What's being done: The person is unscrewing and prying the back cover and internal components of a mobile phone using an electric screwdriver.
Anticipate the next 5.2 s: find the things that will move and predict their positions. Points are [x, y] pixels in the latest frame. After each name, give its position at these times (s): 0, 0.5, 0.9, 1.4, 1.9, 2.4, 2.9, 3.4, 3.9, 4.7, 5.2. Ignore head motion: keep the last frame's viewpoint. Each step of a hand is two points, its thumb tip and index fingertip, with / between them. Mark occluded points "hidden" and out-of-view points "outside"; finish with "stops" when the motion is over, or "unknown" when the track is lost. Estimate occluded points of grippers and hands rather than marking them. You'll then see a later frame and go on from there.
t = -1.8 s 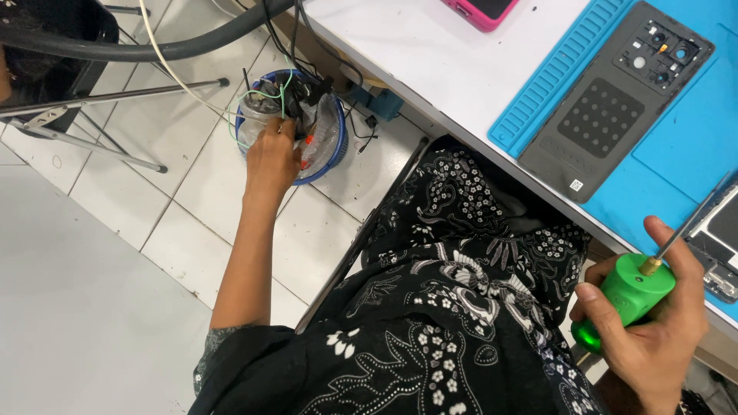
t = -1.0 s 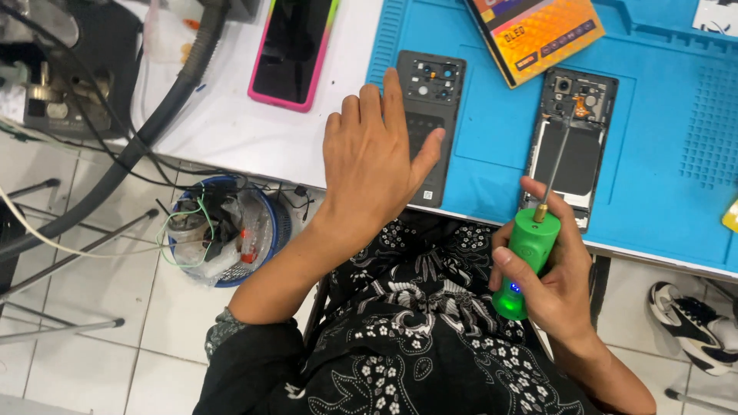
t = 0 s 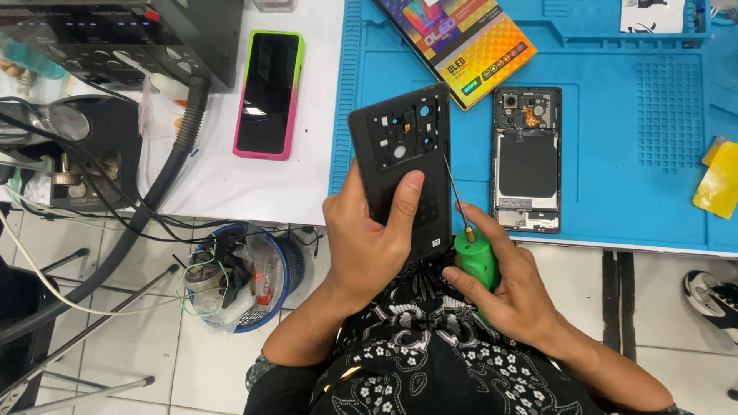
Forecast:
green electric screwdriver: [476, 258] [479, 258] [483, 260] [499, 247] [521, 264] [512, 254] [464, 288] [458, 296] [458, 296] [462, 292] [464, 291]
dark grey phone back cover: [406, 175] [402, 182] [400, 188] [402, 197] [394, 173] [386, 136] [327, 117] [327, 121] [322, 129] [313, 134] [311, 135]
left hand: [416, 177]/[403, 155] [411, 192]/[391, 166] [408, 199]/[392, 179] [411, 210]/[398, 186] [382, 164]/[382, 137] [368, 129]/[352, 90] [279, 113]/[346, 67] [284, 116]/[352, 67] [282, 128]/[343, 77] [275, 138]/[338, 85] [270, 142]/[334, 86]
right hand: [447, 272]/[459, 205] [450, 270]/[463, 208] [454, 273]/[464, 208] [470, 259]/[487, 198] [479, 263]/[490, 219] [485, 259]/[492, 203] [442, 306]/[439, 235] [437, 312]/[427, 245] [437, 311]/[425, 246] [439, 306]/[429, 243] [441, 306]/[432, 239]

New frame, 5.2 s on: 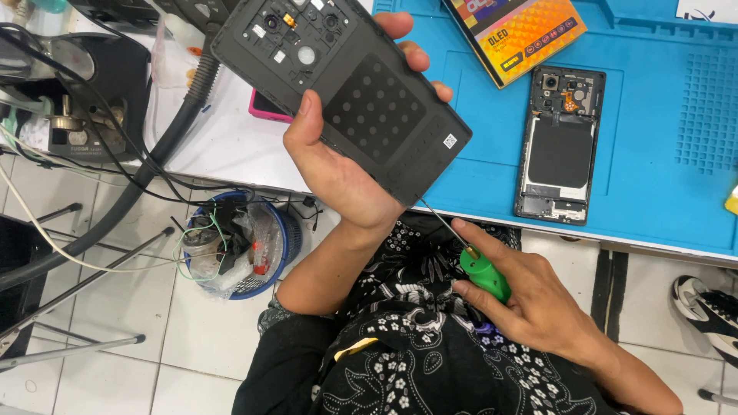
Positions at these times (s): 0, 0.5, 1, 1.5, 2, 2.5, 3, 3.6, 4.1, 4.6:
dark grey phone back cover: [348, 92] [347, 96] [347, 95] [347, 97] [350, 97] [342, 162] [329, 191] [322, 201] [328, 204] [314, 219]
left hand: [310, 93]/[386, 36] [310, 99]/[386, 40] [310, 98]/[378, 34] [311, 105]/[375, 37] [314, 107]/[348, 18] [325, 180]/[313, 94] [322, 214]/[302, 136] [322, 224]/[292, 152] [325, 227]/[298, 153] [309, 241]/[277, 173]
right hand: [458, 288]/[457, 219] [460, 286]/[460, 217] [458, 290]/[455, 223] [461, 287]/[458, 220] [466, 284]/[466, 214] [446, 304]/[465, 221] [446, 297]/[459, 221] [444, 298]/[455, 224] [444, 295]/[457, 222] [466, 281]/[493, 204]

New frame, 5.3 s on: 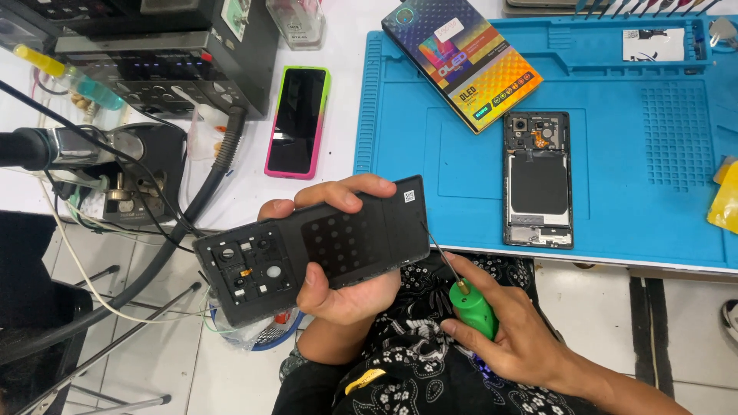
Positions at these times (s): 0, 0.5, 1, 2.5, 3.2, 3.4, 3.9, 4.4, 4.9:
green electric screwdriver: [472, 308] [474, 305] [477, 304] [518, 282] [522, 297] [507, 299] [503, 309] [510, 300] [526, 274]
dark grey phone back cover: [316, 249] [322, 251] [330, 253] [336, 219] [418, 170] stops
left hand: [313, 266]/[288, 209] [321, 267]/[297, 211] [328, 270]/[308, 215] [325, 229]/[328, 167] [449, 166]/[424, 139] [495, 220]/[477, 225] [464, 207]/[457, 217] [322, 220]/[346, 219] [285, 303]/[296, 295]
right hand: [444, 323]/[446, 252] [446, 319]/[449, 250] [447, 317]/[455, 246] [484, 293]/[510, 223] [486, 314]/[492, 232] [473, 320]/[480, 247] [470, 332]/[470, 269] [472, 316]/[476, 255] [495, 276]/[509, 223]

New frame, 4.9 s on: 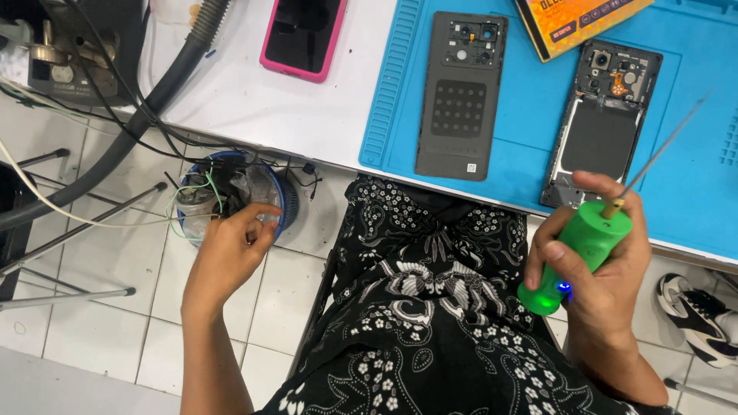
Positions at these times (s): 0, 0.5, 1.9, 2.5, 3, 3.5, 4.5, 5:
green electric screwdriver: [582, 246] [735, 233] [729, 239] [731, 268] [571, 255] [545, 261] stops
opened phone with exposed internals: [601, 129] [601, 129] [640, 118] [610, 50] [471, 96] [419, 164] [415, 194] [418, 203]
left hand: [271, 226]/[283, 218] [339, 232]/[355, 213] [624, 138]/[601, 84] [684, 125]/[645, 62] [581, 89]/[537, 7] [534, 162]/[487, 112] [526, 182]/[476, 144] [532, 190]/[491, 148]
right hand: [544, 242]/[575, 181] [694, 207]/outside outside [696, 271]/outside [529, 259]/[580, 177] [502, 276]/[563, 185] [501, 269]/[558, 184] [503, 269]/[559, 183]

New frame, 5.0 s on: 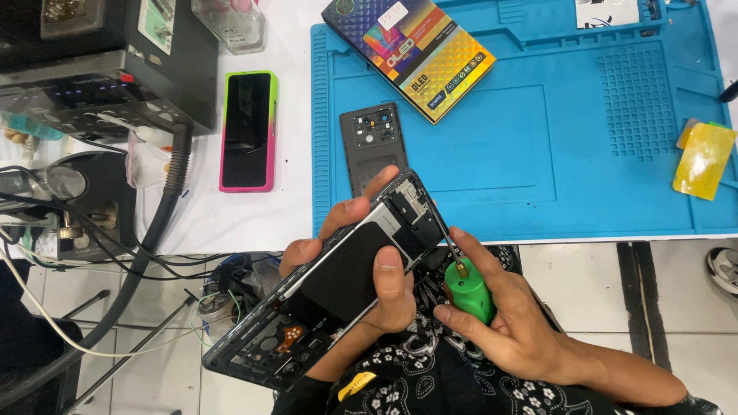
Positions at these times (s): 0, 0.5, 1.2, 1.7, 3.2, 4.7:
opened phone with exposed internals: [330, 279] [327, 285] [304, 278] [291, 272] [327, 290] [329, 287]
left hand: [385, 253]/[318, 242] [379, 256]/[307, 248] [356, 242]/[275, 227] [339, 238]/[260, 232] [391, 270]/[324, 240] [393, 266]/[344, 252]
right hand: [439, 310]/[454, 226] [438, 309]/[450, 226] [430, 311]/[434, 232] [432, 318]/[430, 241] [435, 306]/[444, 225] [447, 309]/[447, 228]

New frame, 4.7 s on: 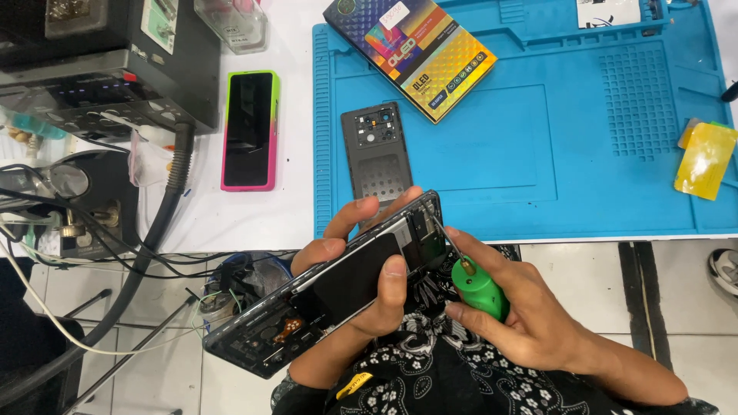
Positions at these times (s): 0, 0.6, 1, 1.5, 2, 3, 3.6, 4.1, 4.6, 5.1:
green electric screwdriver: [480, 288] [486, 282] [492, 283] [519, 279] [512, 284] [509, 293] [513, 285] [509, 290] [511, 285] [517, 276]
opened phone with exposed internals: [331, 285] [321, 267] [317, 255] [319, 170] [334, 151] [352, 162] [363, 164] [368, 163] [373, 163] [387, 169]
left hand: [394, 263]/[345, 249] [382, 250]/[337, 216] [374, 246]/[330, 194] [369, 202]/[343, 151] [351, 179]/[309, 110] [363, 190]/[320, 115] [373, 196]/[336, 123] [379, 196]/[339, 123] [383, 200]/[344, 125] [393, 207]/[352, 127]
right hand: [449, 307]/[449, 226] [455, 301]/[453, 221] [464, 303]/[458, 225] [490, 300]/[482, 223] [489, 298]/[476, 234] [488, 305]/[461, 249] [492, 297]/[469, 237] [488, 301]/[462, 242] [491, 296]/[466, 237] [494, 289]/[471, 227]

